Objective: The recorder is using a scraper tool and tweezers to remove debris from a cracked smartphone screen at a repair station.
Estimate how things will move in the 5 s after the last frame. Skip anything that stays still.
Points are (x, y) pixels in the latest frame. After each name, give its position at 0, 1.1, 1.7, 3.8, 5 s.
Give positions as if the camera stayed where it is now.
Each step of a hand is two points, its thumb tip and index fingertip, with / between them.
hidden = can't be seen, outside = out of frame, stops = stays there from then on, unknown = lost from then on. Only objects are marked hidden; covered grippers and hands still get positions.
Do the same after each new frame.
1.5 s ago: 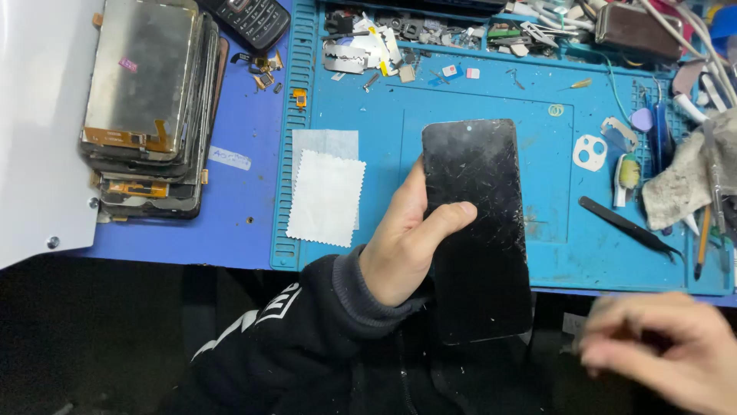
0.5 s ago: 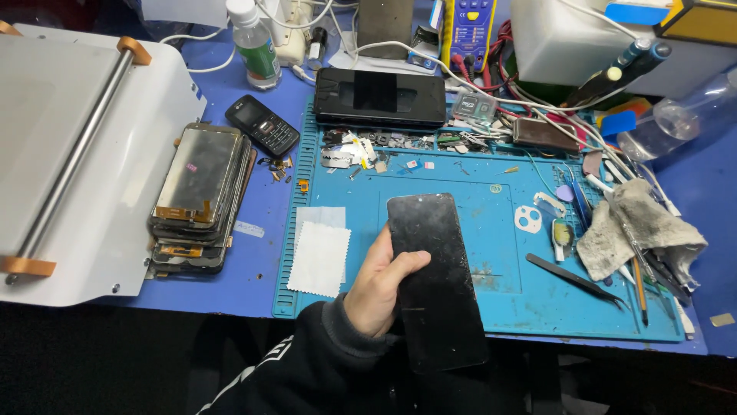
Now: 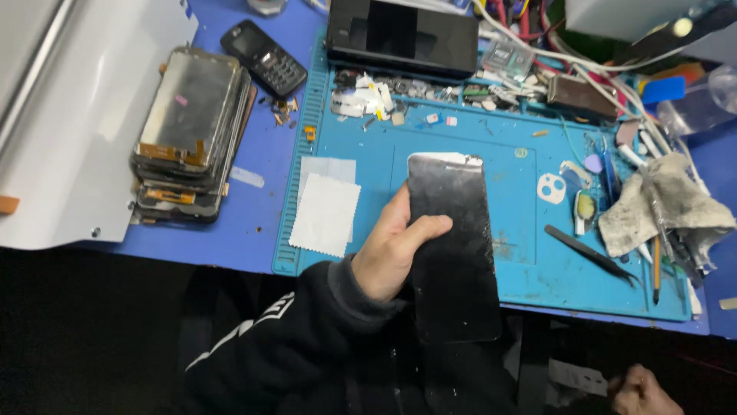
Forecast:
cracked black smartphone: (454, 247) (452, 259) (454, 265) (471, 270) (459, 259)
metal scalpel scraper: hidden (505, 180) hidden hidden (579, 245)
left hand: (444, 222)/(456, 174) (452, 243)/(464, 190) (449, 239)/(458, 184) (471, 249)/(446, 153) (459, 243)/(445, 196)
right hand: (647, 381)/(638, 359) (464, 192)/(466, 178) (592, 249)/(583, 254) outside/(637, 404) (588, 248)/(581, 251)

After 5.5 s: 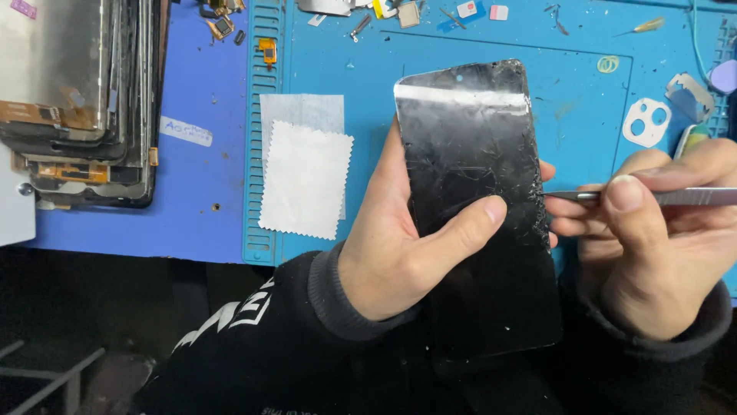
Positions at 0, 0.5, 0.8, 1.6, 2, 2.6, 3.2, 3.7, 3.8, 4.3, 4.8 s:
cracked black smartphone: (479, 212) (477, 217) (476, 220) (477, 220) (472, 216) (481, 223) (478, 228) (477, 227) (477, 223) (470, 214) (475, 220)
metal scalpel scraper: (656, 197) (657, 202) (655, 205) (655, 208) (650, 207) (656, 201) (651, 215) (656, 208) (657, 206) (655, 209) (649, 199)
left hand: (495, 206)/(480, 116) (492, 214)/(482, 118) (494, 216)/(485, 120) (494, 219)/(484, 113) (492, 218)/(475, 122) (497, 222)/(469, 125) (493, 226)/(466, 131) (493, 222)/(465, 127) (493, 223)/(467, 128) (495, 223)/(467, 126) (495, 223)/(471, 134)
right hand: (624, 180)/(649, 190) (626, 179)/(648, 195) (625, 184)/(651, 187) (616, 185)/(648, 202) (606, 178)/(642, 198) (608, 180)/(630, 197) (596, 197)/(623, 204) (605, 178)/(627, 199) (605, 178)/(629, 197) (598, 177)/(624, 198) (592, 176)/(611, 199)

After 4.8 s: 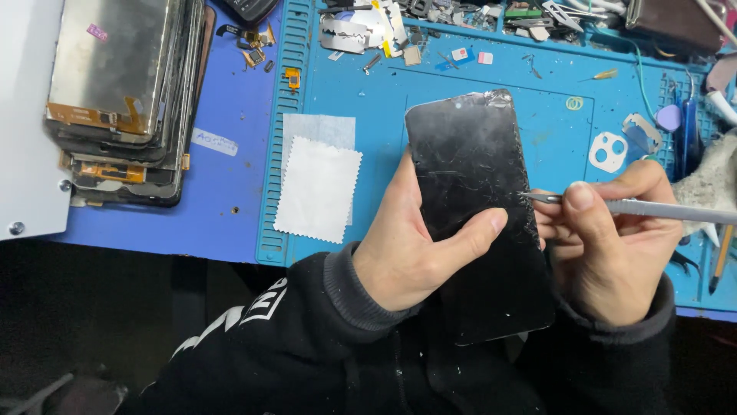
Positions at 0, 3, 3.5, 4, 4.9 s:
cracked black smartphone: (480, 218) (518, 236) (520, 238) (516, 234) (500, 227)
metal scalpel scraper: (631, 206) (648, 212) (650, 213) (638, 211) (642, 223)
left hand: (498, 220)/(477, 143) (538, 227)/(546, 148) (541, 230)/(547, 150) (534, 229)/(535, 152) (519, 224)/(519, 137)

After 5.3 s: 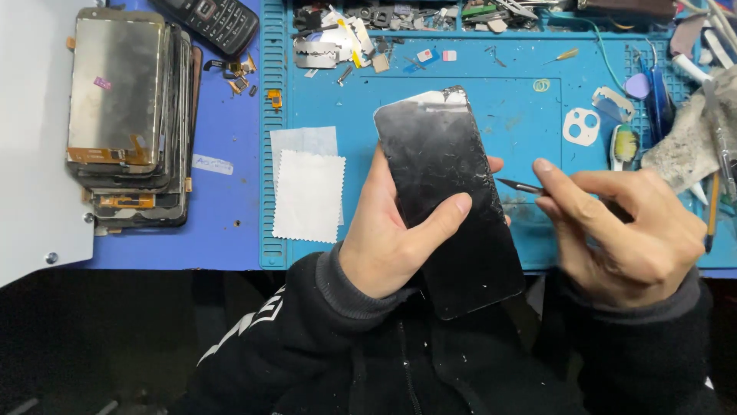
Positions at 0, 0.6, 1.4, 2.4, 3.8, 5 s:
cracked black smartphone: (449, 204) (453, 202) (458, 207) (463, 213) stops
metal scalpel scraper: (570, 198) (563, 194) (562, 202) (588, 202) (567, 208) (558, 217)
left hand: (465, 202)/(452, 129) (466, 201)/(459, 132) (471, 203)/(467, 130) stops
right hand: (551, 190)/(550, 163) (549, 192)/(543, 163) (536, 194)/(531, 170) (565, 202)/(555, 174) (549, 214)/(525, 175) (545, 228)/(500, 182)

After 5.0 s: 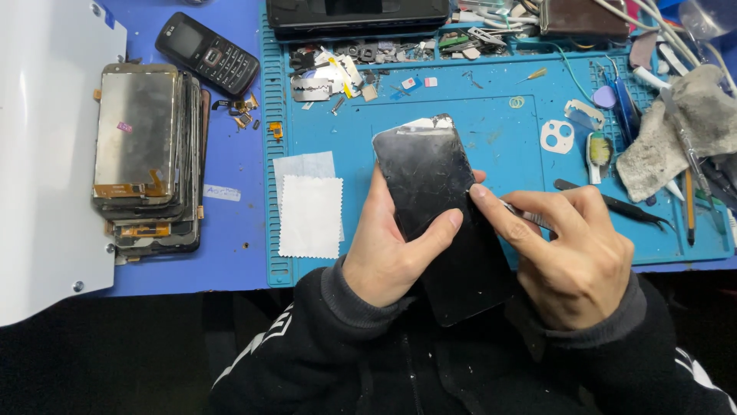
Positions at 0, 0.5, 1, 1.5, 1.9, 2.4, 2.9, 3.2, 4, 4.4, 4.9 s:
cracked black smartphone: (444, 220) (443, 221) (439, 215) (441, 219) (442, 229) (457, 241) (452, 234) (452, 234) (454, 239) (450, 230) (451, 232)
metal scalpel scraper: (532, 218) (549, 217) (558, 218) (591, 210) (562, 202) (563, 199) (565, 197) (569, 197) (570, 208) (561, 204) (560, 202)
left hand: (455, 214)/(441, 149) (454, 215)/(439, 149) (449, 207)/(427, 139) (451, 213)/(429, 144) (454, 222)/(439, 155) (472, 239)/(460, 163) (469, 230)/(458, 153) (470, 231)/(461, 156) (473, 239)/(461, 163) (469, 234)/(452, 155) (462, 232)/(441, 158)
right hand: (524, 230)/(476, 190) (555, 242)/(499, 186) (553, 220)/(503, 186) (576, 216)/(530, 167) (537, 201)/(535, 178) (482, 209)/(495, 203) (492, 195)/(499, 198) (488, 202)/(497, 202) (489, 208)/(499, 210) (489, 204)/(492, 205) (510, 189)/(506, 188)

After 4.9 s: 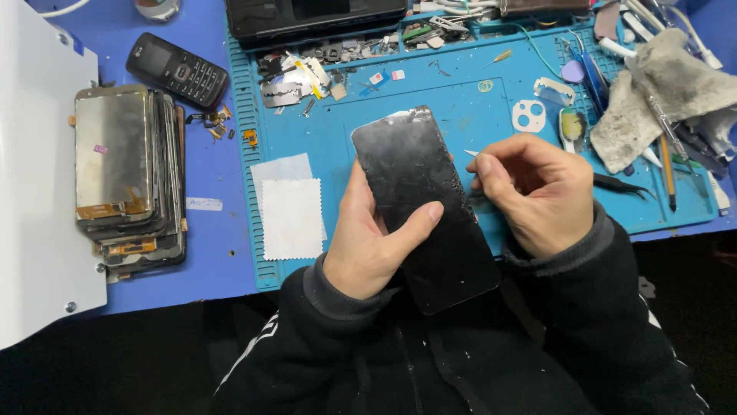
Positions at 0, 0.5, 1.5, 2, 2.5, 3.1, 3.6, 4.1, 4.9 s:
cracked black smartphone: (426, 211) (414, 204) (410, 205) (412, 205) (407, 194) (403, 182) (403, 181) (404, 185) (407, 187)
metal scalpel scraper: (532, 172) (523, 175) (520, 173) (527, 176) (537, 155) (505, 164) stops
left hand: (436, 209)/(409, 138) (421, 201)/(390, 133) (421, 200)/(395, 130) (422, 201)/(397, 131) (417, 190)/(393, 122) (414, 175)/(390, 115) (413, 175)/(375, 108) (412, 179)/(388, 113) (417, 179)/(399, 119)
right hand: (482, 164)/(479, 163) (471, 185)/(480, 171) (512, 173)/(512, 159) (514, 177)/(527, 170) (510, 147)/(519, 137) (497, 172)/(475, 146) (480, 170)/(475, 146) stops

